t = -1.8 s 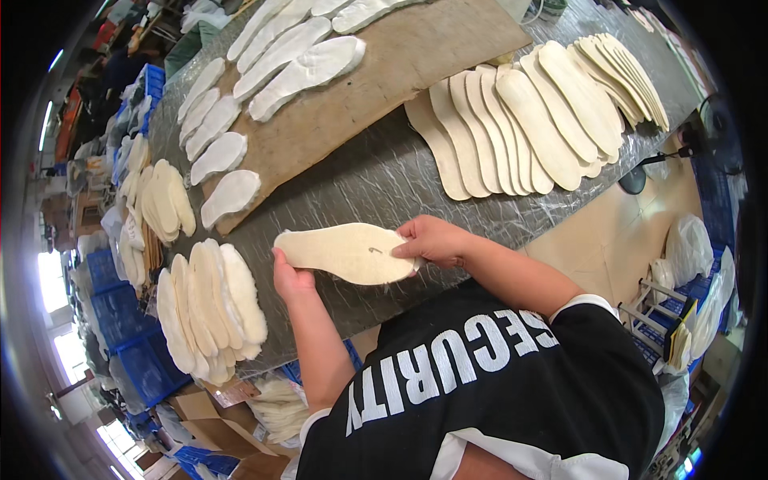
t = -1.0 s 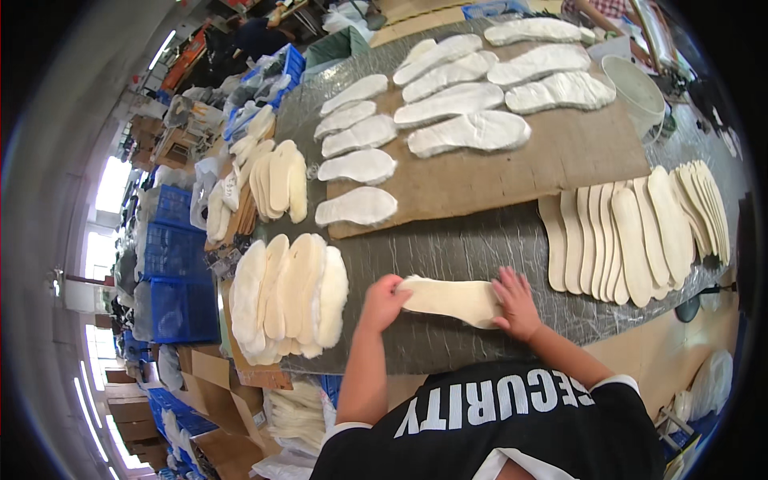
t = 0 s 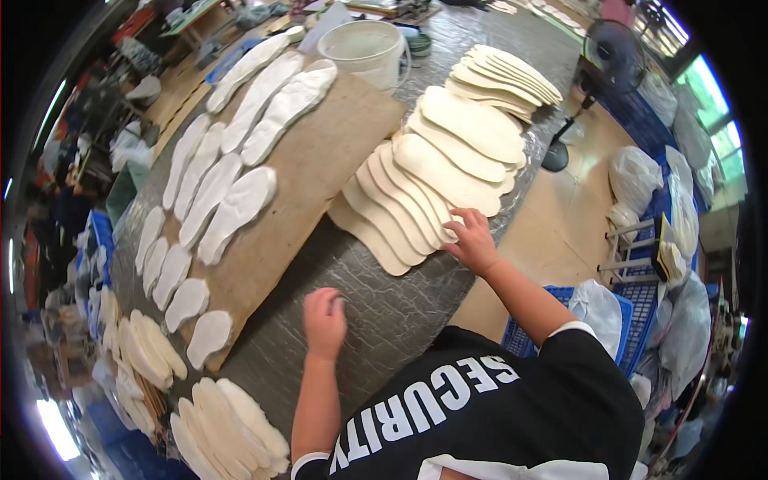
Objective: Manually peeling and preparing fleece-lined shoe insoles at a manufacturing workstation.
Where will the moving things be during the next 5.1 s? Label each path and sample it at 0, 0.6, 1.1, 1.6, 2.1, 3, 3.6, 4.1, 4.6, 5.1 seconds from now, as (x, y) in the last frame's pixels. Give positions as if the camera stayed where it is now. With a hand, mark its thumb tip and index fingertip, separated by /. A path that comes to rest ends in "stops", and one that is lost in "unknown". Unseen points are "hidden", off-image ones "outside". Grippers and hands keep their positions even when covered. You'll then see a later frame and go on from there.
cream felt insole marked 6: hidden (422, 197) (423, 193) (405, 193) (369, 343) (396, 352) (411, 339) (389, 332) (366, 331) (364, 333)
white fleece insole liner: (210, 336) (210, 336) (210, 336) (210, 336) (210, 336) (325, 331) (361, 322) (361, 322) (394, 311) (390, 308)
left hand: (338, 302)/(332, 293) (449, 265)/(455, 237) (455, 254)/(457, 232) (434, 233)/(429, 222) (274, 376)/(280, 367) (358, 332)/(355, 334) (404, 370)/(386, 352) (383, 377)/(365, 345) (354, 367)/(347, 338) (350, 366)/(348, 334)
right hand: (447, 248)/(447, 225) (491, 217)/(486, 210) (489, 224)/(487, 206) (513, 197)/(506, 193) (425, 314)/(409, 313) (432, 332)/(424, 316) (429, 316)/(430, 313) (413, 312)/(409, 321) (418, 323)/(403, 313) (420, 324)/(401, 310)

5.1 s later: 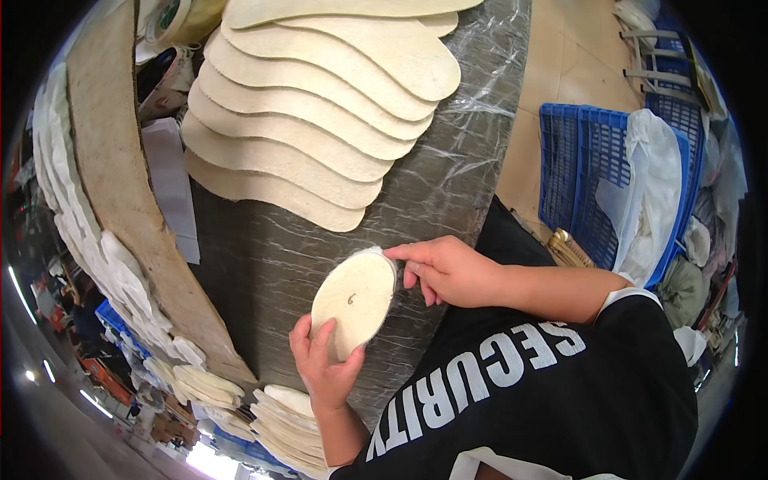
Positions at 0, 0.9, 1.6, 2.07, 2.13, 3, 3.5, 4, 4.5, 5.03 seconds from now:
cream felt insole marked 6: (352, 307) (352, 304) (356, 307) (361, 311) (362, 310) (357, 313) (349, 320) (347, 321) (340, 331) (336, 334)
white fleece insole liner: (370, 253) (368, 252) (341, 286) (341, 290) (341, 289) (336, 313) (325, 332) (323, 345) (318, 353) (316, 356)
left hand: (357, 349)/(331, 324) (359, 344)/(333, 318) (380, 335)/(346, 311) (342, 332)/(332, 329) (340, 330)/(332, 328) (340, 348)/(323, 339) (340, 349)/(327, 348) (348, 345)/(347, 339) (348, 351)/(345, 348) (343, 356)/(342, 353)
right hand: (419, 271)/(384, 257) (417, 272)/(385, 257) (408, 323)/(339, 297) (418, 321)/(345, 287) (418, 322)/(345, 285) (394, 326)/(330, 311) (374, 349)/(317, 336) (342, 337)/(334, 336) (333, 339)/(327, 334) (333, 337)/(327, 333)

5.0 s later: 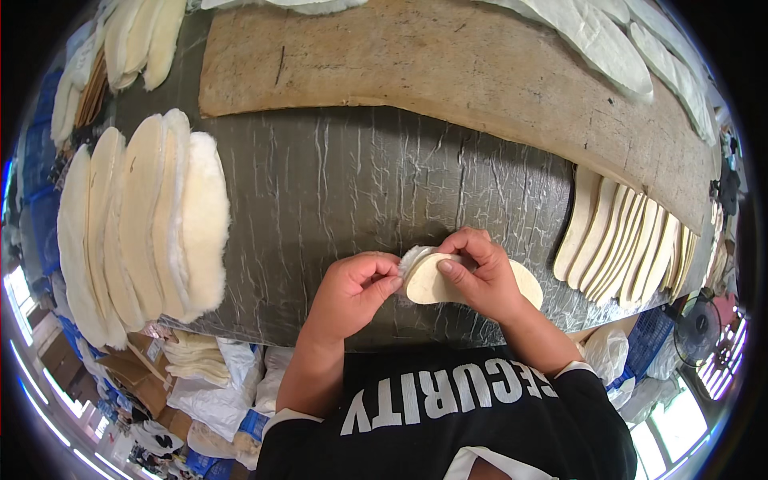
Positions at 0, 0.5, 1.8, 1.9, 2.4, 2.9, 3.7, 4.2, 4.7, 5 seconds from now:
cream felt insole marked 6: (462, 278) (465, 281) (445, 295) (446, 296) (461, 305) (496, 323) (516, 331) (523, 347) (523, 355) (518, 348)
white fleece insole liner: (413, 257) (414, 258) (422, 274) (424, 274) (449, 293) (493, 312) (507, 354) (518, 357) (518, 364) (514, 359)
left hand: (396, 282)/(397, 277) (396, 286)/(395, 285) (395, 283)/(390, 273) (395, 283)/(390, 274) (425, 311)/(421, 297) (459, 335)/(451, 321) (492, 324)/(477, 270) (486, 358)/(517, 346) (492, 362)/(507, 351) (461, 355)/(469, 347)
right hand: (437, 268)/(439, 258) (435, 269)/(440, 257) (436, 289)/(440, 271) (436, 290)/(441, 272) (446, 312)/(459, 291) (495, 335)/(505, 307) (516, 305)/(510, 304) (496, 322)/(487, 330) (492, 342)/(481, 347) (514, 336)/(485, 342)

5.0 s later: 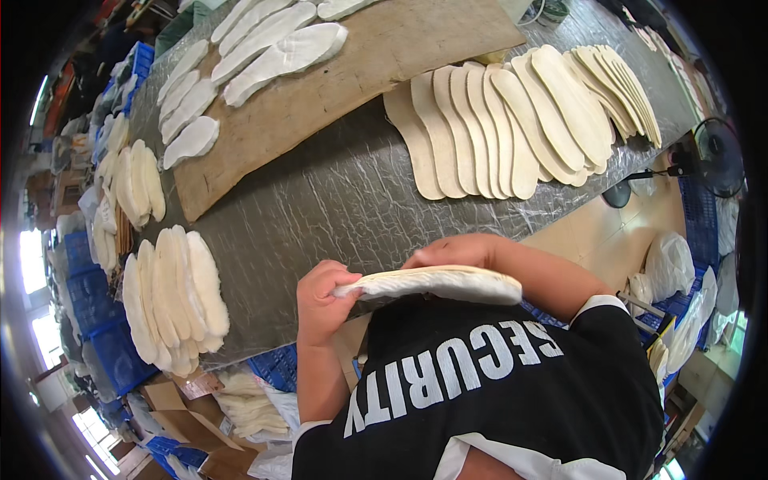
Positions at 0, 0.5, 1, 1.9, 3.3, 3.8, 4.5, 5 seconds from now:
white fleece insole liner: (432, 286) (392, 264) (390, 251) (123, 314) hidden hidden hidden hidden
white fleece insole liner: (284, 60) (284, 60) (284, 60) (284, 60) (284, 60) (284, 60) (360, 230) (372, 234)
cream felt insole marked 6: hidden hidden hidden hidden hidden (570, 88) (553, 169) (440, 255)
cream felt insole: (571, 103) (571, 103) (571, 103) (571, 103) (573, 104) (576, 81) (560, 156) (436, 242)
left hand: (360, 293)/(354, 281) (343, 274)/(339, 269) (388, 271)/(362, 235) (137, 341)/(128, 338) (282, 243)/(278, 233) (289, 110)/(284, 108) (357, 240)/(358, 237) (305, 227)/(301, 224)
right hand: (412, 263)/(406, 285) (408, 248)/(418, 240) (404, 279)/(386, 229) (416, 241)/(405, 226) (582, 166)/(584, 153) (612, 135)/(612, 131) (616, 190)/(613, 175) (540, 216)/(532, 205)

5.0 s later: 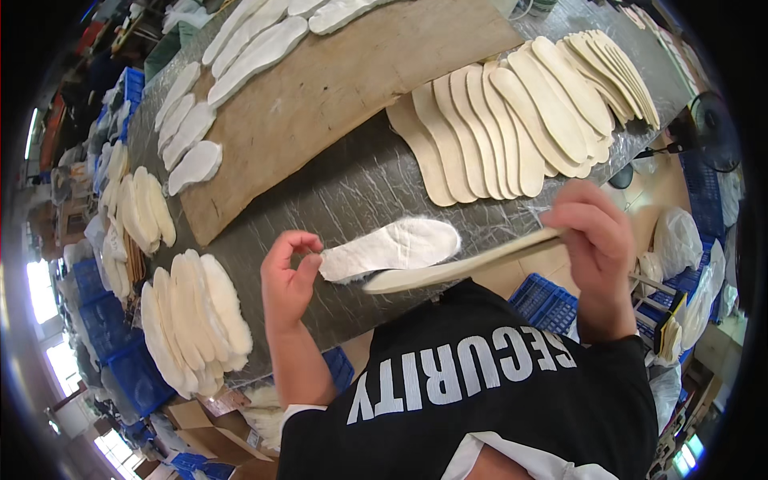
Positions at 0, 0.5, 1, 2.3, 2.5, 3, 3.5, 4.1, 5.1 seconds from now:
white fleece insole liner: (390, 248) (401, 240) (401, 240) (401, 240) (401, 240) (401, 240) (432, 237) (432, 228) (435, 229)
cream felt insole marked 6: (462, 270) (417, 282) (384, 259) (269, 259) (284, 254) (390, 284) (370, 257) (390, 260) (387, 257)
cream felt insole: (462, 264) (403, 251) (353, 223) (513, 144) (494, 172) (487, 178) stops
left hand: (323, 248)/(318, 245) (363, 274)/(364, 279) (337, 244)/(349, 253) (231, 268)/(239, 257) (247, 257)/(253, 245) (363, 277)/(357, 268) (346, 297)/(338, 267) (358, 288)/(364, 258) (356, 284)/(364, 253)
right hand: (554, 223)/(547, 216) (463, 247)/(465, 212) (465, 266)/(471, 236) (578, 165)/(585, 163) (557, 204)/(554, 201) (427, 264)/(418, 255) (454, 262)/(455, 241) (453, 269)/(450, 253) (451, 268)/(448, 253)

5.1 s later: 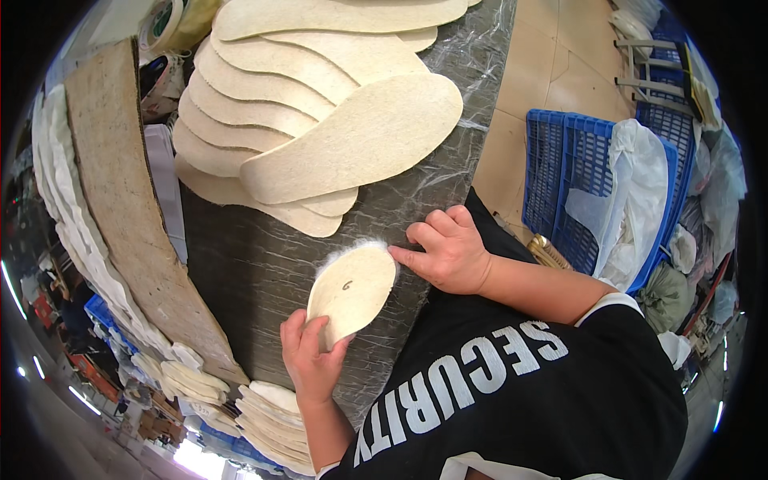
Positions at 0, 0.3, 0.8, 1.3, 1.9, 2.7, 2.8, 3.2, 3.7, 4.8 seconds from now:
white fleece insole liner: (356, 247) (358, 246) (331, 273) (326, 281) (324, 285) (330, 288) (326, 289) (338, 259) (296, 334) (302, 339)
cream felt insole marked 6: (349, 294) (354, 293) (357, 301) (359, 301) (359, 300) (361, 294) (361, 293) (361, 283) (337, 303) (333, 310)
left hand: (346, 341)/(323, 322) (352, 340)/(326, 320) (373, 340)/(339, 321) (334, 317)/(332, 311) (339, 311)/(334, 306) (333, 320)/(326, 319) (333, 316)/(326, 315) (331, 311)/(324, 308) (312, 339)/(307, 332) (318, 329)/(321, 327)
right hand: (414, 259)/(396, 252) (415, 262)/(400, 249) (408, 307)/(368, 278) (410, 300)/(373, 271) (412, 310)/(376, 280) unknown

